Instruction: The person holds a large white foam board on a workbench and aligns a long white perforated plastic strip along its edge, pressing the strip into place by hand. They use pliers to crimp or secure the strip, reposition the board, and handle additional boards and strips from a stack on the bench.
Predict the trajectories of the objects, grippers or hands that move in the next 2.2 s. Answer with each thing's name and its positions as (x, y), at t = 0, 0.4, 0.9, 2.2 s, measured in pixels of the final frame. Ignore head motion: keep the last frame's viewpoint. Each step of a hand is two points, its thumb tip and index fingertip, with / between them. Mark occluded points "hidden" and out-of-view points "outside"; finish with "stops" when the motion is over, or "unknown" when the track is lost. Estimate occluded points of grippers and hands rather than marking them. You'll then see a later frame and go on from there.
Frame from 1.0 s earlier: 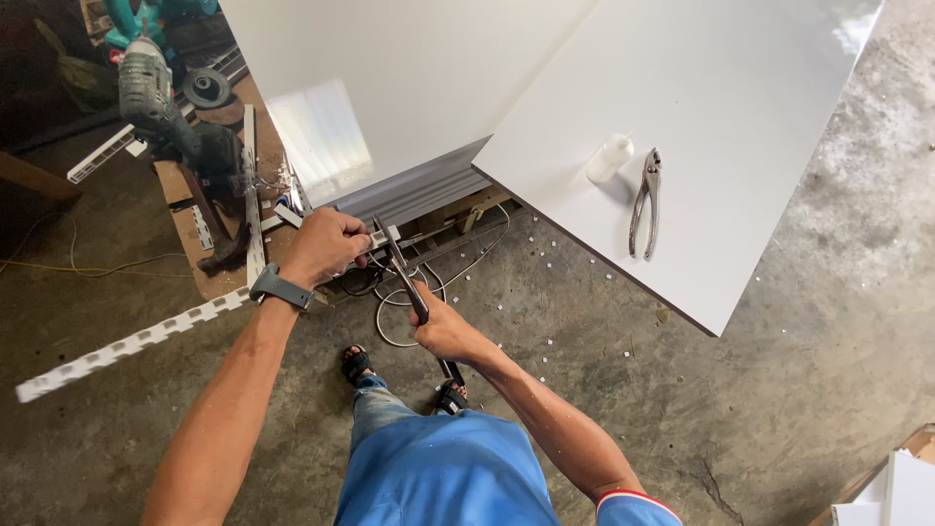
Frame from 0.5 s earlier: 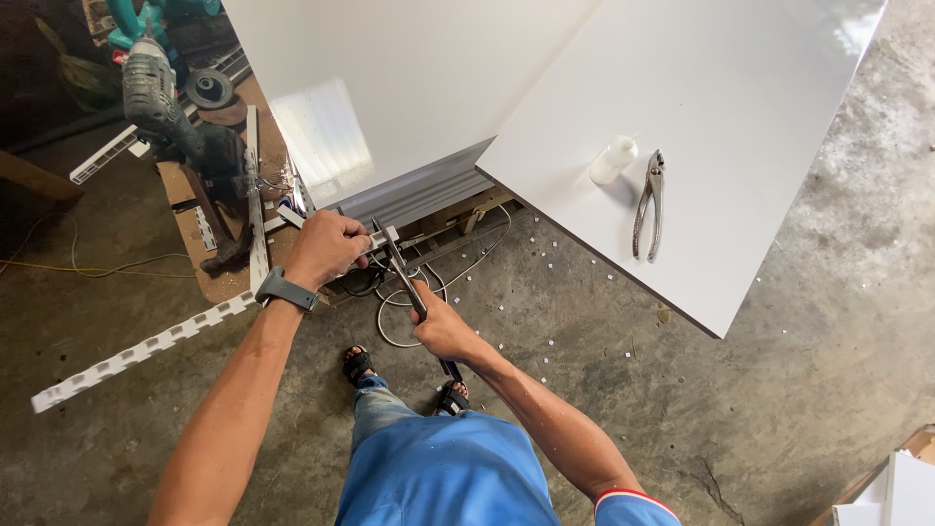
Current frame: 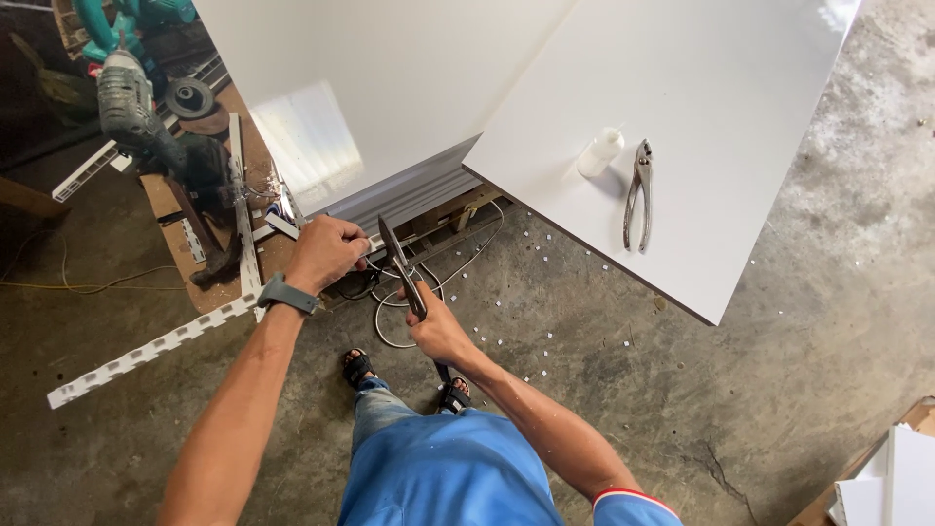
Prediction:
long white perforated plastic strip: (213, 319) (202, 365) (258, 431) (438, 252)
large dark metal snips: (409, 285) (389, 298) (328, 264) hidden
left hand: (365, 244)/(367, 248) (336, 273)/(348, 270) (231, 328)/(269, 313) (375, 148)/(395, 140)
right hand: (417, 328)/(399, 292) (413, 340)/(399, 318) (310, 315)/(339, 270) (489, 361)/(497, 353)

